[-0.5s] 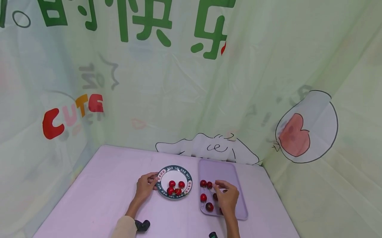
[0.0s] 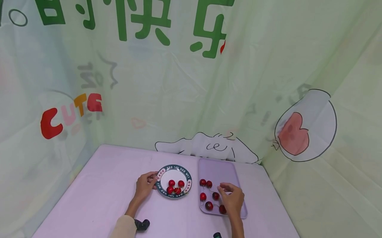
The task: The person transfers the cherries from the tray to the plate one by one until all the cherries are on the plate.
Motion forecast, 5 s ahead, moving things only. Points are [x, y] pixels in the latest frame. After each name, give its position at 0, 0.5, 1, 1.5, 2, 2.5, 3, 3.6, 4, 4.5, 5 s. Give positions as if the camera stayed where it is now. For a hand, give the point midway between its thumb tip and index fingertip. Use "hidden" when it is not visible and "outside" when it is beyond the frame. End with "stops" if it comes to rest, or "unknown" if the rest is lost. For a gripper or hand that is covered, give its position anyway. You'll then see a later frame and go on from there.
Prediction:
pair of red cherries: [213, 201] [213, 201] [213, 201] [213, 201] [212, 201] [212, 199] [212, 197] [210, 195] [211, 194] [211, 192] [211, 190]
right hand: [228, 185] [230, 190] [231, 197] [230, 199] [229, 199] [230, 195] [229, 191] [228, 190] stops

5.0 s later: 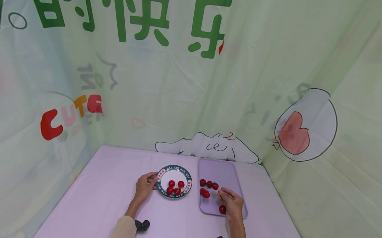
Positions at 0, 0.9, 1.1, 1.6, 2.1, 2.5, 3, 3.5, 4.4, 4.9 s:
pair of red cherries: [211, 190] [206, 187] [204, 186] [198, 186] [193, 185] [191, 185] [187, 183] [183, 181] [174, 179] [172, 180]
right hand: [228, 188] [223, 186] [222, 186] [216, 184] [211, 183] [208, 183] [205, 181] [202, 179] [193, 176] [190, 176]

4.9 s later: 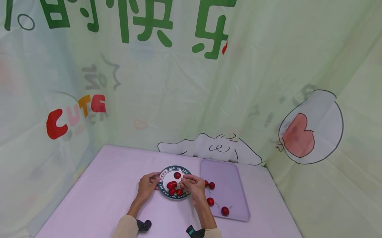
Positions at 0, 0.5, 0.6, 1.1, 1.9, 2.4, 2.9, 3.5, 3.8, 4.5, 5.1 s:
pair of red cherries: [174, 180] [171, 181] [170, 182] [168, 183] [165, 183] [165, 181] stops
right hand: [192, 177] [188, 176] [188, 176] [185, 177] [183, 178] [183, 176] [189, 175] [201, 175] [208, 174] [221, 178] [221, 185]

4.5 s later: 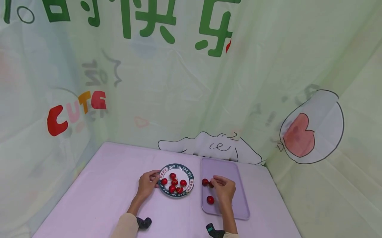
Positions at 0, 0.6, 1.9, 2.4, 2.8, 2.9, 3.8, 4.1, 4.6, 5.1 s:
red cherry: [205, 182] [205, 182] [206, 182] [206, 182] [205, 184] [205, 184] [201, 182] [200, 181] [197, 180] [191, 178]
right hand: [221, 177] [222, 184] [221, 186] [221, 184] [220, 182] [220, 181] [219, 179] [218, 179] [215, 178] [209, 177]

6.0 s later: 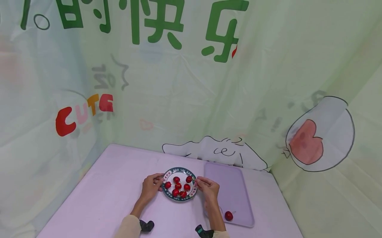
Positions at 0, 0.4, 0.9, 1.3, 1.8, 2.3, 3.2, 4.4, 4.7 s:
right hand: [206, 178] [203, 178] [201, 180] [200, 181] [203, 182] [212, 182] [224, 182] [222, 189] [222, 190]

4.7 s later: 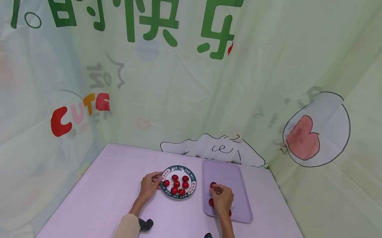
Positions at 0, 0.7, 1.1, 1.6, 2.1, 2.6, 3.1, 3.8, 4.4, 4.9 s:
dark red cherry: [213, 185] [214, 186] [215, 187] [213, 186] [210, 186] [206, 185] [203, 185] [200, 185] [197, 185] [193, 183]
right hand: [220, 187] [223, 186] [225, 187] [225, 186] [224, 184] [221, 184] [219, 184] [216, 183] [213, 183] [209, 180]

